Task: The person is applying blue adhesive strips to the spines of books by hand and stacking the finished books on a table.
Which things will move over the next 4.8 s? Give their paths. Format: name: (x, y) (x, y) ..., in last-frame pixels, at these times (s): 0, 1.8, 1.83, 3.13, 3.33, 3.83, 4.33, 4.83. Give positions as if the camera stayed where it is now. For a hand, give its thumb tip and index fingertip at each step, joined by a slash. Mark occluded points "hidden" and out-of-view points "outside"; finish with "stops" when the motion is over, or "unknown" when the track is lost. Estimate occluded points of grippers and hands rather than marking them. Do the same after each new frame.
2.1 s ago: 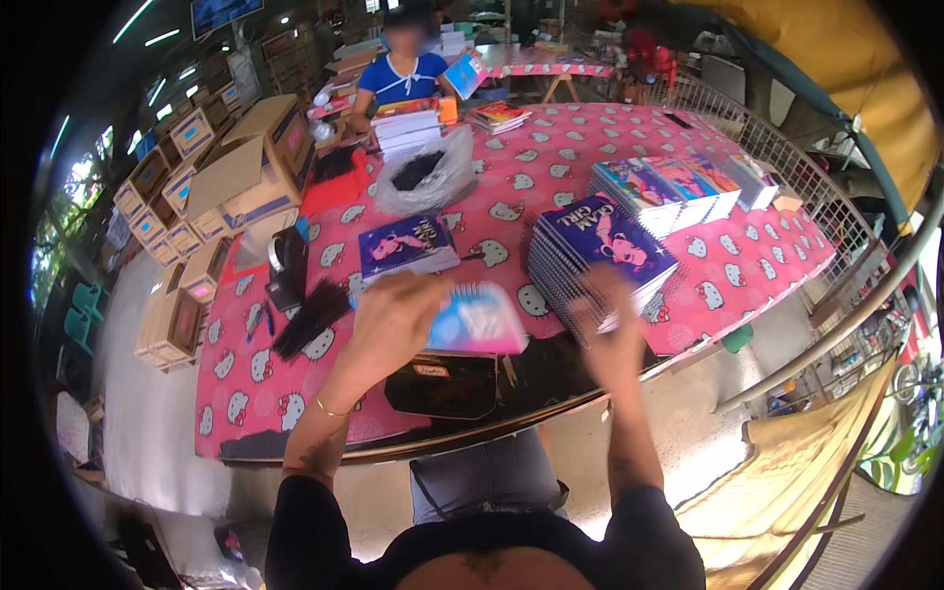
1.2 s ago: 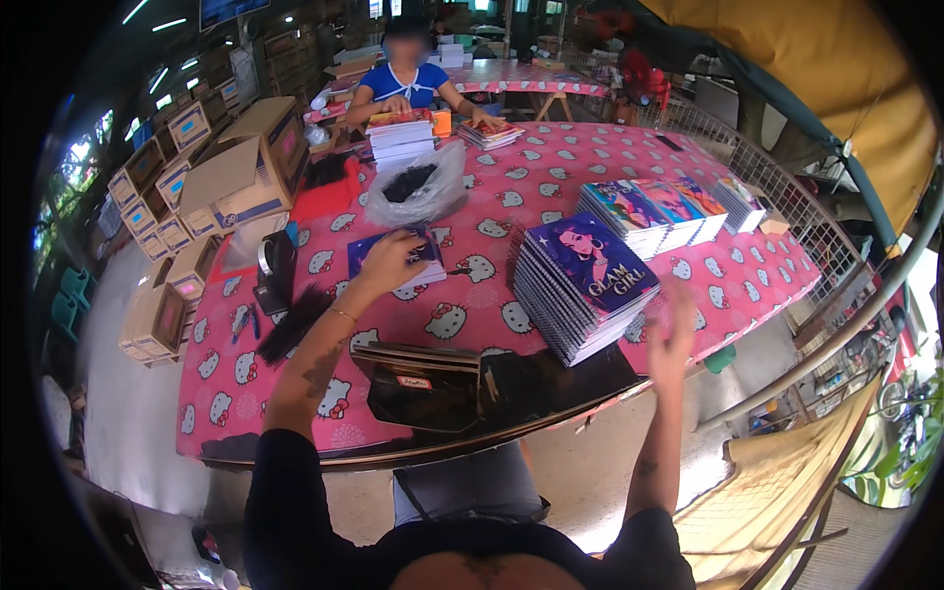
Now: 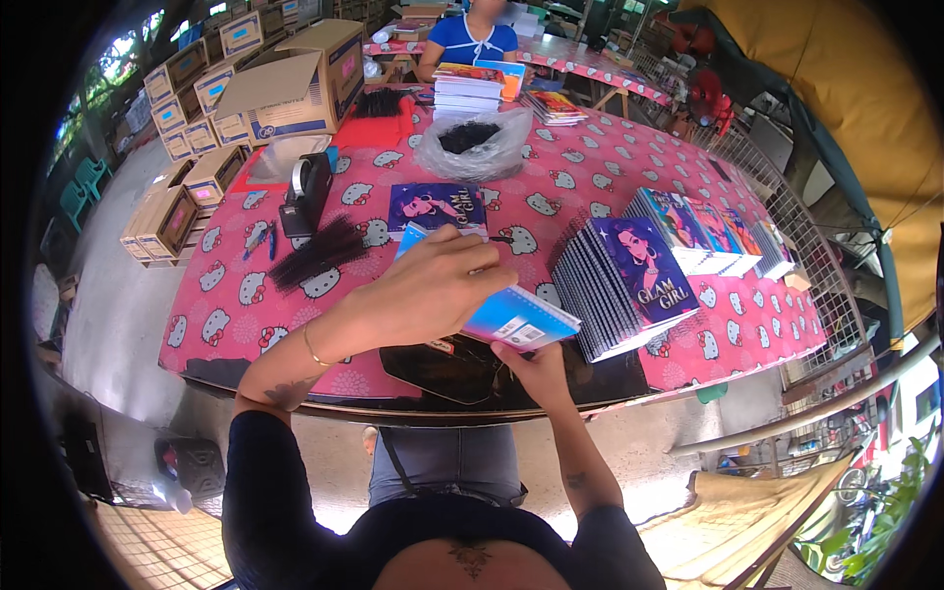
Glam Girl notebook with blue-pink back: (494, 302) (440, 304) (440, 304) (484, 313) stops
black spiral binding coil: hidden hidden hidden (362, 303) (357, 306) (358, 306) (355, 303) (382, 294)
left hand: (482, 294)/(511, 275) (632, 283)/(592, 242) (612, 291)/(577, 245) (400, 307)/(397, 279) (405, 310)/(401, 289) (406, 305)/(404, 297) (412, 303)/(409, 287) (439, 314)/(429, 276)
right hand: (495, 346)/(500, 334) (662, 232)/(673, 226) (664, 234)/(675, 223) (427, 300)/(430, 291) (427, 299)/(428, 293) (425, 299)/(425, 290) (429, 303)/(430, 295) (453, 302)/(447, 293)

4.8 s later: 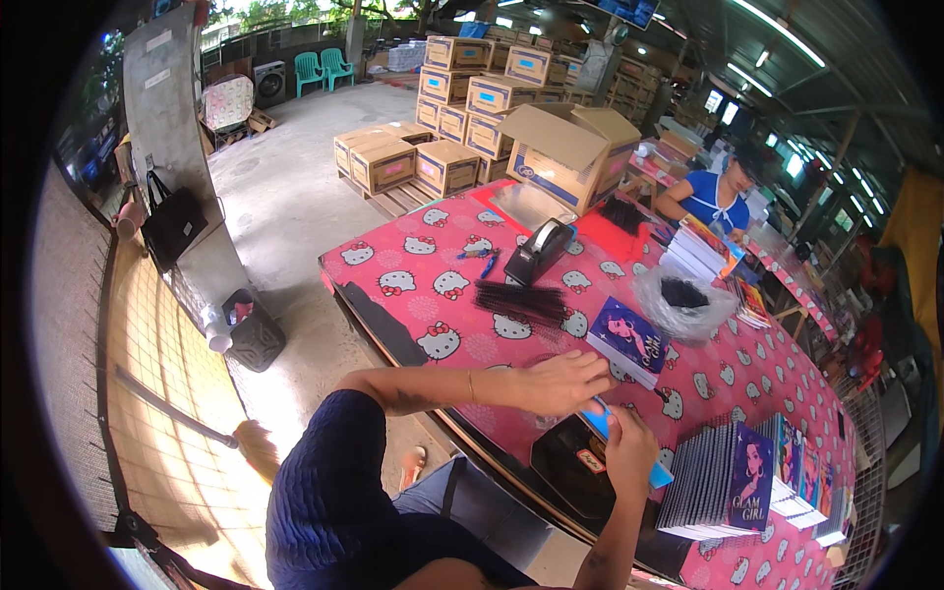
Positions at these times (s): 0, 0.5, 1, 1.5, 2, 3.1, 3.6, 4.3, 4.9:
Glam Girl notebook with blue-pink back: (624, 444) (623, 446) (619, 451) (619, 452) (602, 440) (594, 421) stops
black spiral binding coil: (562, 375) (559, 391) (575, 396) (598, 415) (596, 414) (604, 412) (616, 426) (614, 418) (603, 414)
left hand: (593, 419)/(606, 387) (585, 462)/(608, 412) (582, 468)/(613, 427) (588, 486)/(619, 449) (585, 474)/(622, 429) (602, 489)/(637, 442) (620, 446)/(636, 443) (619, 469)/(644, 446) (615, 463)/(628, 454)
right hand: (612, 418)/(611, 409) (626, 446)/(630, 431) (622, 454)/(626, 437) (640, 472)/(684, 442) (620, 461)/(627, 454) (610, 467)/(617, 453) (610, 453)/(610, 453) (618, 461)/(624, 451) (628, 462)/(638, 467)

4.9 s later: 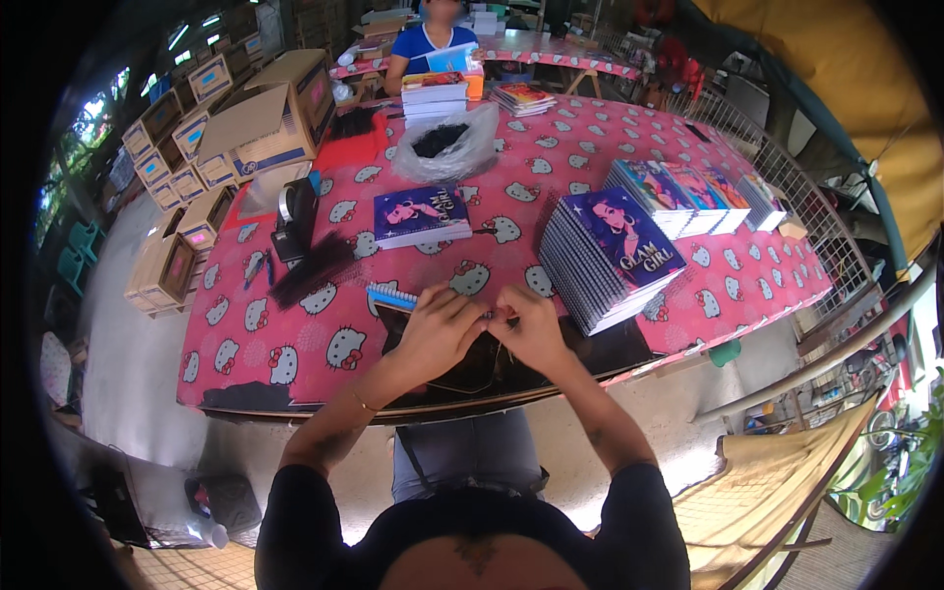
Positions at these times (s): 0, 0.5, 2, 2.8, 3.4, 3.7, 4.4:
Glam Girl notebook with blue-pink back: (431, 307) (542, 194) (623, 228) stops
Glam Girl notebook with blue-pink back: (420, 209) hidden (478, 282) (476, 307) (485, 311) stops
black spiral binding coil: (429, 298) (482, 190) hidden hidden hidden hidden hidden
left hand: (481, 325)/(483, 308) (503, 184)/(497, 166) (446, 242)/(459, 227) (443, 293)/(456, 273) (327, 274)/(318, 268) (333, 263)/(328, 260) (415, 331)/(400, 291)
right hand: (492, 314)/(504, 310) (638, 294)/(679, 253) (506, 313)/(509, 293) (493, 337)/(500, 314) (509, 325)/(520, 310) (512, 323)/(523, 304) (425, 301)/(427, 296)

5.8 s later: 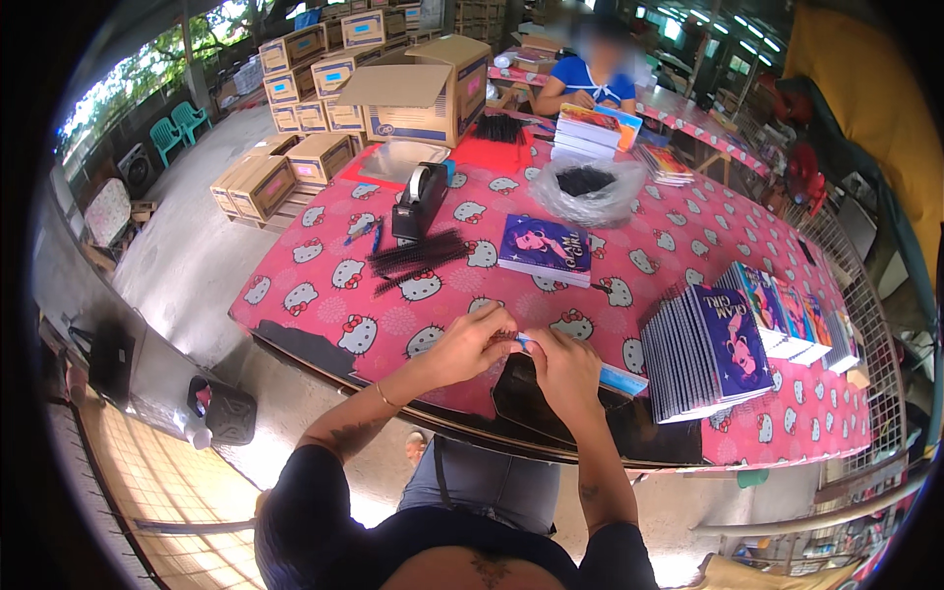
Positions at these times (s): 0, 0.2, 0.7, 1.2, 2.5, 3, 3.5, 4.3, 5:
Glam Girl notebook with blue-pink back: (581, 366) (581, 364) (581, 365) (578, 362) (564, 364) (545, 362) (538, 350) (536, 346) (630, 312)
black spiral binding coil: (465, 323) (462, 322) (471, 312) (502, 321) (518, 321) (505, 327) (514, 321) (538, 336) (605, 261)
left hand: (514, 341)/(514, 326) (519, 338)/(519, 324) (526, 348)/(532, 319) (536, 370)/(528, 312) (555, 381)/(570, 326) (551, 387)/(569, 333) (554, 411)/(573, 357) (578, 376)/(582, 359) (597, 280)/(624, 272)
right hand: (530, 344)/(533, 337) (533, 345)/(533, 337) (555, 352)/(554, 344) (562, 362)/(558, 342) (587, 385)/(593, 372) (568, 377)/(575, 371) (569, 386)/(566, 372) (593, 381)/(590, 365) (740, 394)/(766, 381)

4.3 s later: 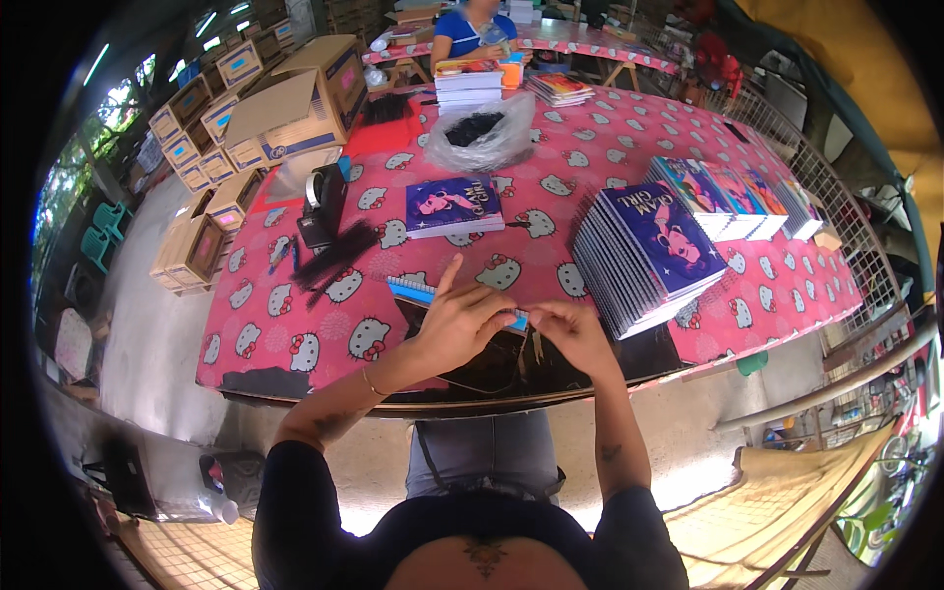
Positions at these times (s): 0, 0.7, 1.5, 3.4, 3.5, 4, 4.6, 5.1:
Glam Girl notebook with blue-pink back: (457, 304) (522, 239) (662, 232) stops
Glam Girl notebook with blue-pink back: (453, 202) (448, 201) (443, 199) (512, 314) (510, 312) (502, 308) stops
black spiral binding coil: (457, 294) (479, 197) hidden hidden hidden hidden hidden hidden
black spiral binding coil: hidden hidden hidden hidden hidden (392, 279) (369, 315) (377, 297)
left hand: (510, 320)/(509, 302) (479, 219)/(501, 200) (444, 230)/(449, 212) (374, 273)/(363, 250) (347, 268)/(340, 253) (413, 277)/(409, 259) (426, 303)/(423, 287) (444, 299)/(438, 276)
right hand: (529, 319)/(522, 305) (693, 287)/(718, 266) (766, 338)/(774, 325) (537, 329)/(553, 301) (539, 330)/(553, 302) (453, 307)/(452, 286) (448, 294)/(455, 292) (475, 301)/(473, 289)

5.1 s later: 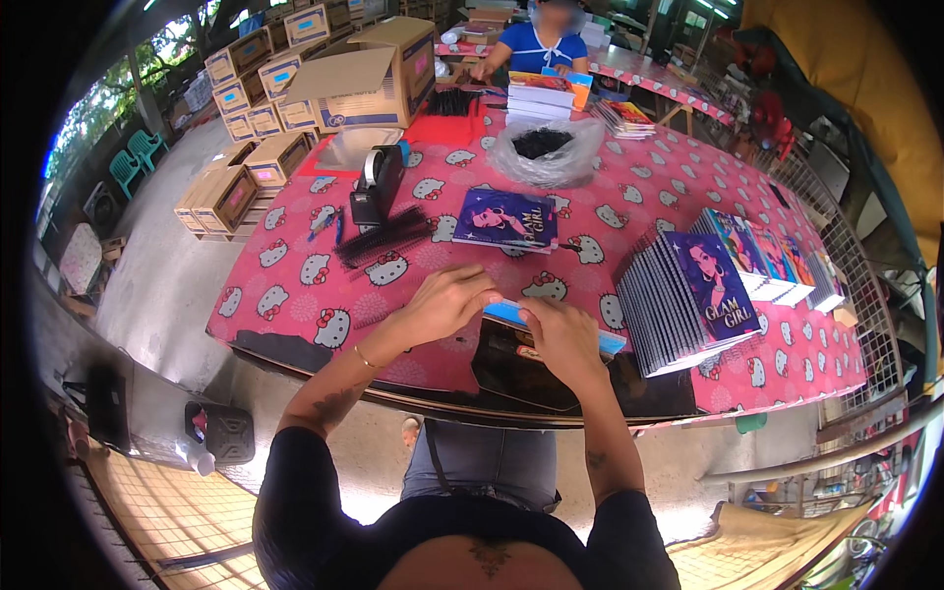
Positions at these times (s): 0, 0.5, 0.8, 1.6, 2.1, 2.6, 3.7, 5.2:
black spiral binding coil: (428, 291) (453, 278) (438, 296) (444, 292) (443, 292) (427, 282) (420, 280) (460, 296)
left hand: (495, 307)/(494, 283) (512, 343)/(497, 282) (513, 369)/(509, 306) (535, 353)/(536, 286) (516, 333)/(499, 305) (500, 348)/(480, 320) (500, 346)/(488, 310) (518, 369)/(519, 312)
right hand: (526, 315)/(525, 303) (541, 325)/(534, 305) (558, 338)/(548, 314) (552, 332)/(553, 308) (551, 335)/(555, 328) (551, 336)/(555, 326) (553, 336)/(552, 321) (546, 330)/(543, 317)

